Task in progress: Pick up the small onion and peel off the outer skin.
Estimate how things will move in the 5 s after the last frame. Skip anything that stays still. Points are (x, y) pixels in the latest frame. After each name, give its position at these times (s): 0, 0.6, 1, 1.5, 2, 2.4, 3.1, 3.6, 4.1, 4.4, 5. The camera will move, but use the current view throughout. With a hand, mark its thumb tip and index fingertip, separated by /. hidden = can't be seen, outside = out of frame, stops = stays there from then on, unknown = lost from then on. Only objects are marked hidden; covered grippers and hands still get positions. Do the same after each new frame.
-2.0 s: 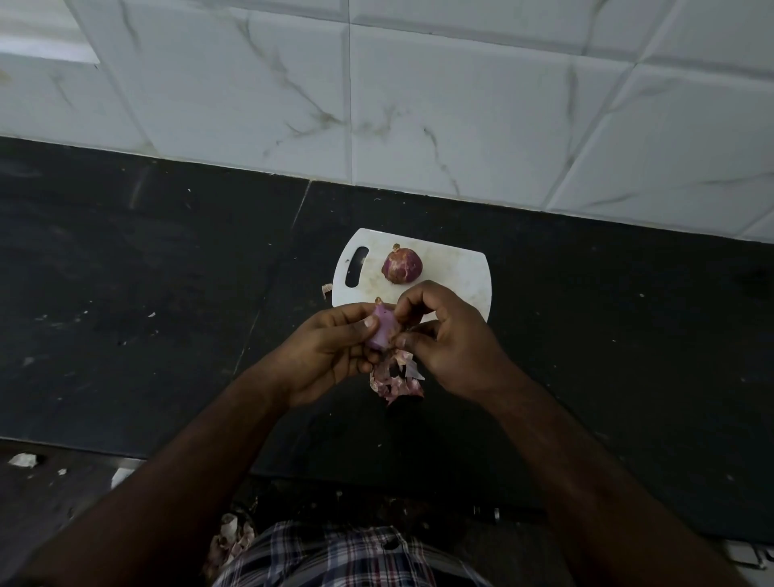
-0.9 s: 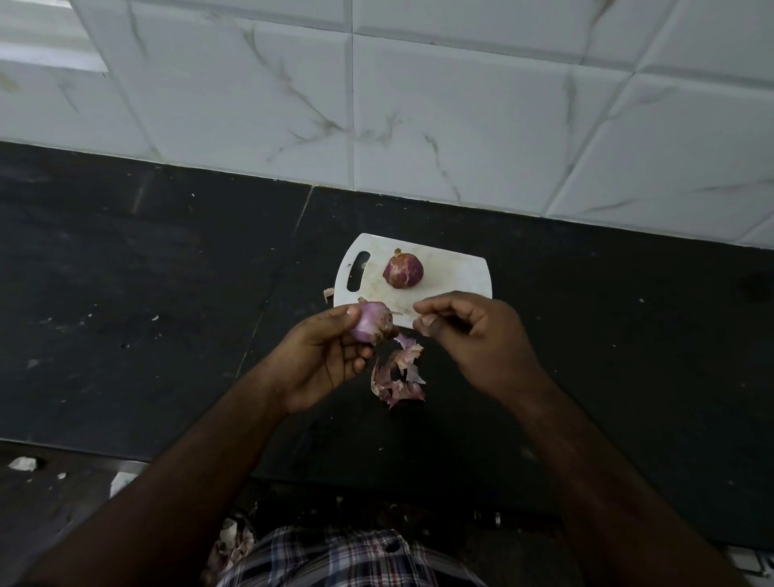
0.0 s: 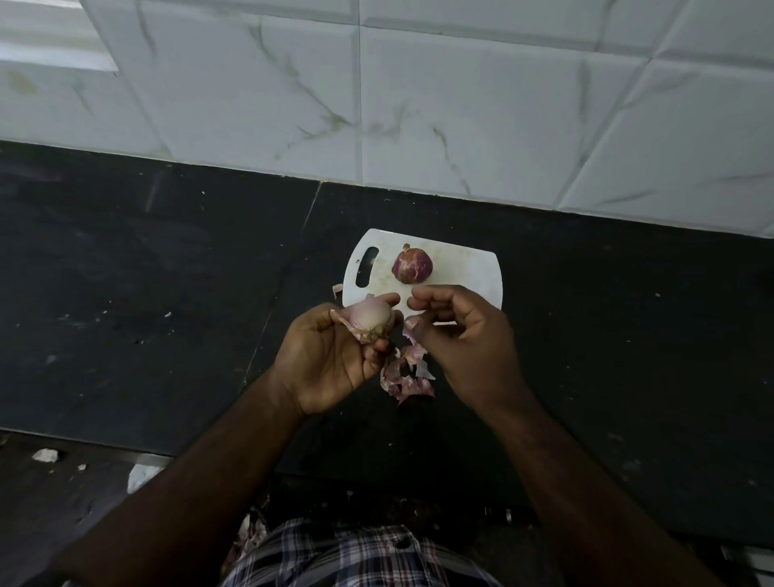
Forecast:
small pink-purple onion: (369, 318) (376, 318) (379, 321) (385, 321) (388, 321) (387, 317) (391, 317) (387, 319) (380, 310) (377, 306) (386, 318)
left hand: (356, 316)/(403, 302) (369, 302)/(401, 306) (373, 319)/(400, 302) (371, 315)/(403, 299) (375, 311)/(404, 294) (376, 310)/(402, 293) (379, 310)/(402, 293) (376, 313)/(399, 296) (363, 301)/(384, 288) (360, 299)/(378, 284) (378, 306)/(390, 296)
right hand: (410, 321)/(413, 294) (388, 331)/(395, 288) (390, 334)/(399, 296) (382, 345)/(400, 313) (388, 342)/(407, 311) (393, 337)/(411, 313) (395, 335)/(414, 313) (404, 331)/(414, 311) (408, 338)/(404, 329) (401, 333)/(403, 320) (397, 324)/(389, 300)

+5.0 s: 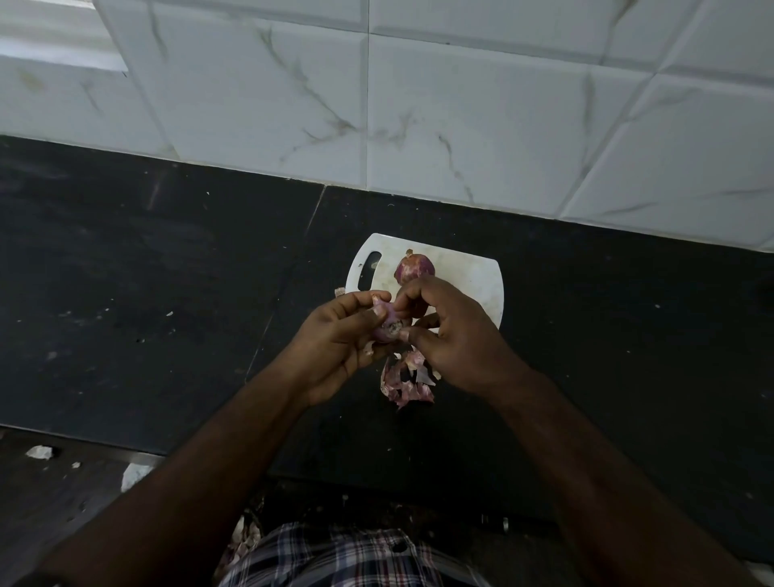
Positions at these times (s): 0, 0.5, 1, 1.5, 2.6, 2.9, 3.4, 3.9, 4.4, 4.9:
left hand: (381, 311)/(393, 301) (385, 314)/(397, 307) (382, 311)/(392, 300) (379, 311)/(390, 302) (367, 290)/(391, 309) (380, 317)/(394, 308) (393, 336)/(396, 312) stops
right hand: (400, 329)/(393, 305) (404, 336)/(406, 315) (406, 329)/(411, 315) (423, 320)/(420, 304) (386, 353)/(392, 303) (401, 338)/(398, 301) (399, 332)/(401, 307) (418, 318)/(412, 299) (402, 317)/(405, 299) (418, 322)/(418, 301)

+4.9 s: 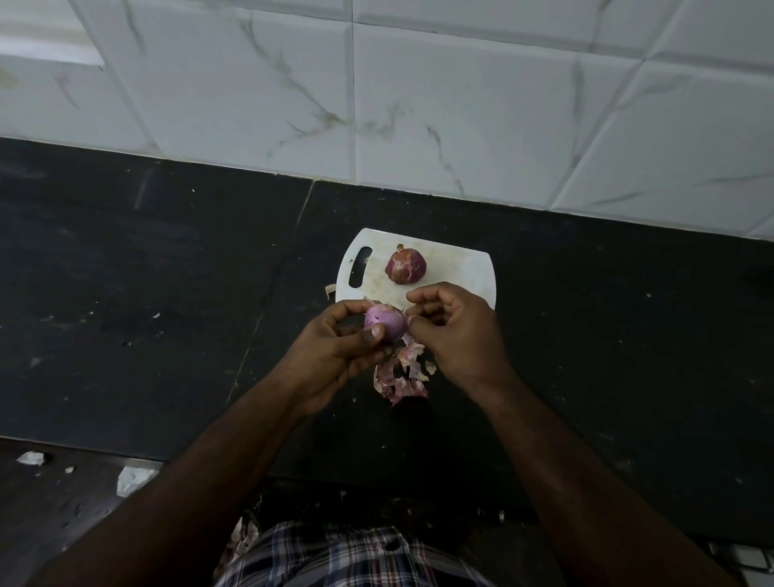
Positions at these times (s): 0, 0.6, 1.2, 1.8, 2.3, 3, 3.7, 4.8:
left hand: (383, 331)/(383, 308) (377, 312)/(384, 308) (396, 324)/(389, 311) (385, 326)/(389, 316) (397, 350)/(401, 312) (370, 333)/(383, 292) (382, 329)/(397, 303) (394, 335)/(396, 291)
right hand: (409, 318)/(409, 297) (399, 324)/(400, 292) (395, 316)/(400, 299) (426, 311)/(420, 299) (390, 327)/(387, 310) (423, 305)/(416, 291) (379, 330)/(386, 318) (402, 324)/(396, 310)

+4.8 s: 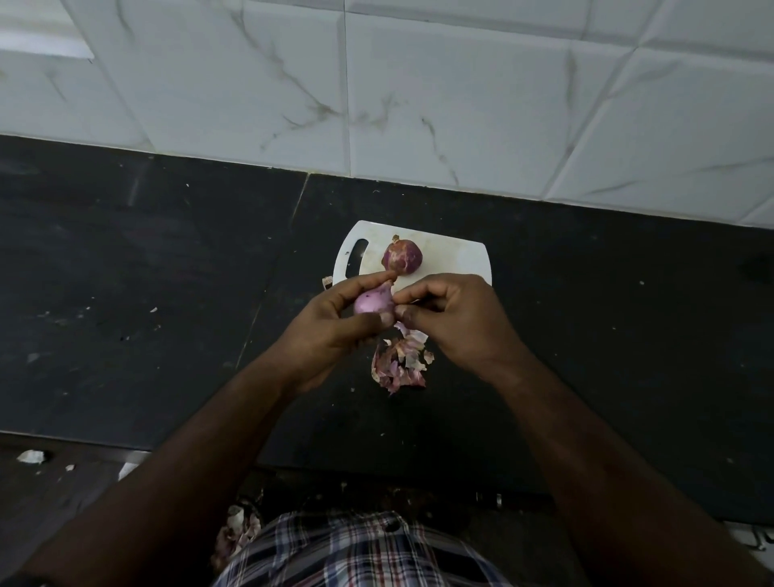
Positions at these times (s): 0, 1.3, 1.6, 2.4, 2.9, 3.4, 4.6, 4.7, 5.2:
small pink-purple onion: (374, 304) (385, 301) (381, 300) (388, 313) (382, 317) (386, 318) stops
left hand: (391, 322)/(392, 280) (385, 317)/(385, 289) (377, 304)/(386, 281) (389, 323)/(390, 300) (393, 342)/(389, 298) (391, 343)/(386, 304) (395, 344)/(394, 308) stops
right hand: (399, 311)/(392, 298) (381, 308)/(393, 281) (406, 299)/(394, 282) (393, 321)/(398, 281) (402, 322)/(396, 299) (393, 332)/(389, 295) (395, 329)/(393, 305) (396, 329)/(392, 306) (408, 331)/(396, 305)

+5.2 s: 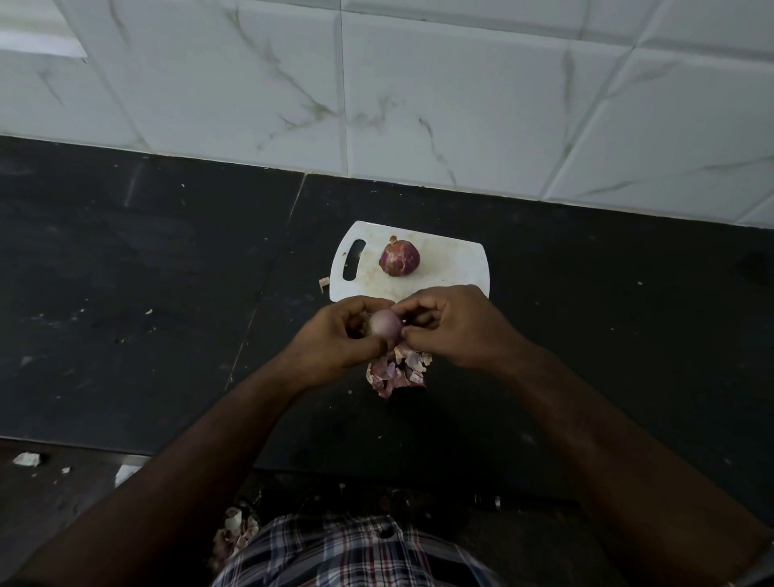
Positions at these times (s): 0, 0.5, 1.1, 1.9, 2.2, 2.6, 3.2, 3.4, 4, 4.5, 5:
small pink-purple onion: (385, 326) (384, 325) (378, 323) (362, 318) (368, 315) (372, 318) (359, 317) (369, 317) (375, 331) (375, 325) (361, 336)
left hand: (391, 343)/(393, 310) (396, 347)/(386, 308) (377, 342)/(382, 306) (359, 313)/(369, 298) (360, 308)/(376, 308) (367, 309)/(384, 306) (350, 297)/(371, 300) (356, 301)/(378, 308) (377, 305)/(378, 322) (374, 293)/(369, 312) (369, 302)/(365, 317)
right hand: (405, 334)/(393, 308) (406, 322)/(396, 308) (392, 320)/(391, 309) (400, 320)/(388, 313) (367, 343)/(375, 303) (378, 339)/(394, 330) (396, 329)/(394, 315) (372, 340)/(374, 294) (366, 350)/(384, 327) (367, 333)/(378, 307) (373, 335)/(371, 324)

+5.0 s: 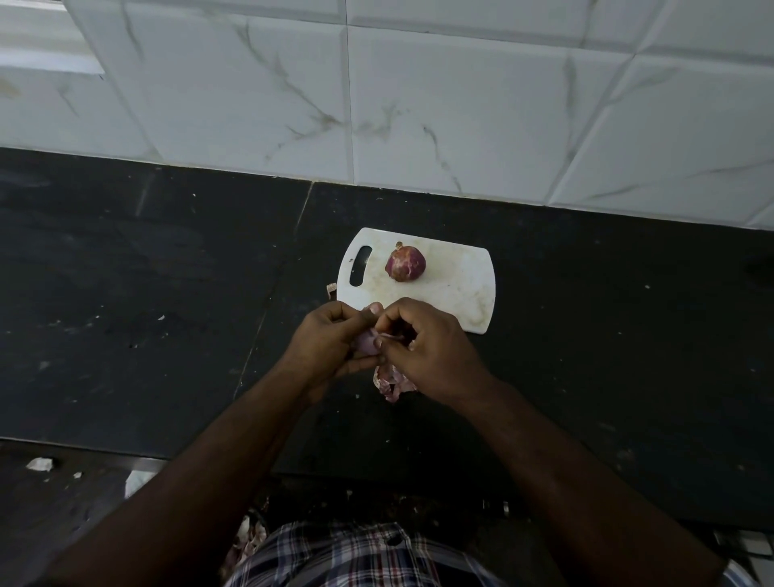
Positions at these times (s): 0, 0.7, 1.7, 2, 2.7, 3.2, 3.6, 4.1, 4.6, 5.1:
small pink-purple onion: (368, 340) (371, 327) (377, 317) (386, 319) (386, 331) (383, 326) (380, 330) (375, 323) (380, 323) (381, 329)
left hand: (376, 306)/(372, 321) (368, 297)/(386, 316) (371, 284)/(380, 307) (370, 285)/(394, 300) (389, 298)/(394, 316) (384, 288)/(377, 313) (384, 290)/(379, 314) (374, 286)/(375, 308) (382, 290)/(383, 318) (385, 295)/(387, 324)
right hand: (379, 339)/(378, 328) (371, 342)/(388, 324) (372, 329)/(388, 301) (379, 330)/(395, 304) (380, 344)/(402, 334) (375, 334)/(391, 318) (371, 343)/(387, 320) (374, 341)/(389, 316) (377, 339)/(397, 338) (376, 342)/(398, 332)

